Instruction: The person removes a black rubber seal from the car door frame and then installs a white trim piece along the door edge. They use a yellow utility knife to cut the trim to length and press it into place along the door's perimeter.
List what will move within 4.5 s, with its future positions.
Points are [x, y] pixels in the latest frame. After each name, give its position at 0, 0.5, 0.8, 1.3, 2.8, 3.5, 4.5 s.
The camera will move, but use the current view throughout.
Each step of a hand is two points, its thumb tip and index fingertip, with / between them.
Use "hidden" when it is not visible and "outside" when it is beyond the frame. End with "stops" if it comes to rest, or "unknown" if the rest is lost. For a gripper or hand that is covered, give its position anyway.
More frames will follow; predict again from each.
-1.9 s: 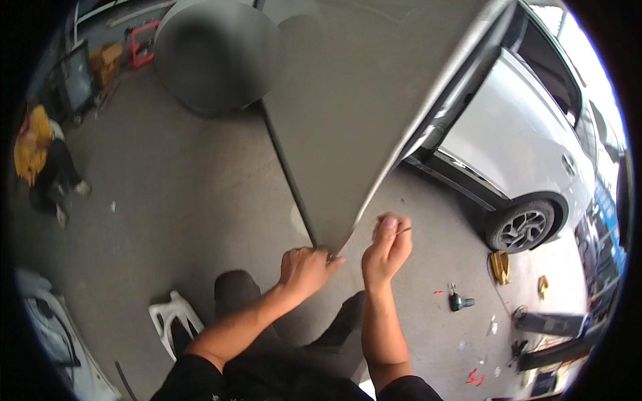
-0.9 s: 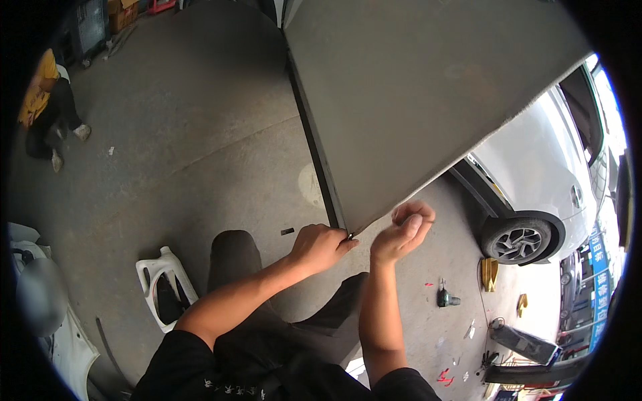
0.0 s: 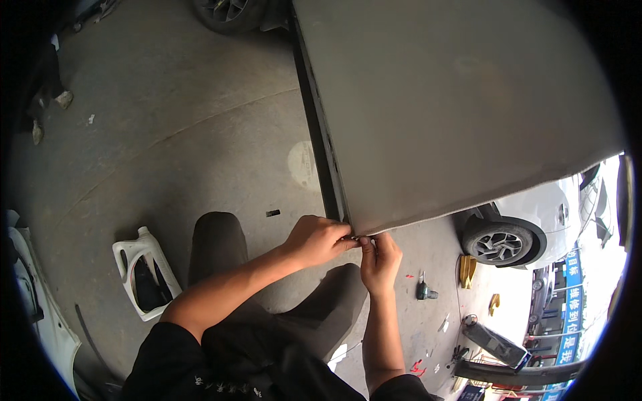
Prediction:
small metal blade: [361, 239] [366, 244] [369, 247] [366, 248] [365, 251] [340, 231] hidden
left hand: [354, 243]/[347, 235] [346, 250]/[343, 244] [347, 250]/[344, 245] [357, 252]/[353, 243] [340, 236]/[339, 235] [350, 224]/[347, 219] [138, 221]/[135, 222]
right hand: [368, 235]/[367, 232] [370, 246]/[371, 236] [372, 248]/[373, 241] [372, 246]/[372, 243] [356, 251]/[362, 240] [335, 234]/[346, 229] [357, 230]/[365, 227]

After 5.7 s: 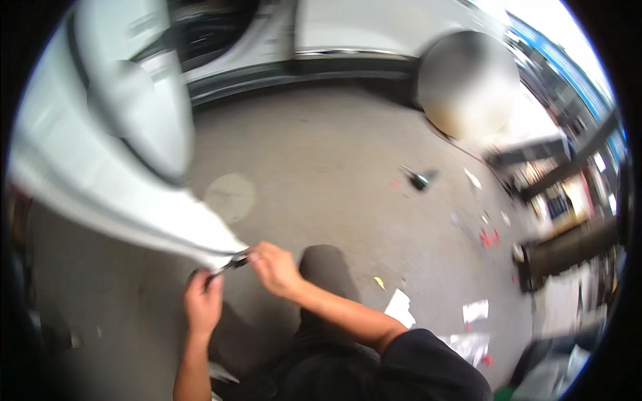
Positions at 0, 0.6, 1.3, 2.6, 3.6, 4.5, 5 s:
white car front door: [100, 130] [100, 130] [100, 130] [139, 42] [181, 5] [181, 5] [189, 10]
left hand: [216, 280]/[214, 279] [208, 308]/[195, 298] [220, 305]/[206, 298] [142, 279]/[140, 272] [213, 312]/[203, 306] [227, 34]/[214, 30] outside
right hand: [251, 259]/[252, 255] [244, 271]/[241, 265] [238, 270]/[237, 260] [242, 223]/[249, 220] [284, 229]/[291, 230] [468, 277]/[469, 288] [442, 232]/[438, 253]

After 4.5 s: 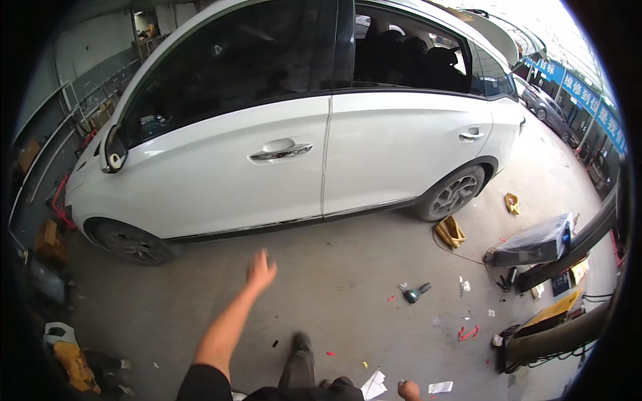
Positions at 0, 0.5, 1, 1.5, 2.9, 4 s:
white car front door: [231, 155] [235, 163] [229, 166] [223, 188] [234, 211] [222, 211]
left hand: [276, 267]/[267, 254] [287, 165]/[285, 163] [281, 190]/[277, 190] [268, 222]/[267, 221] [259, 273]/[257, 267] [249, 272]/[250, 266]
right hand: [396, 383]/[400, 387] [380, 365]/[378, 371] [383, 338]/[381, 344] [405, 373]/[403, 377] [342, 245]/[329, 242] [327, 283]/[319, 286]

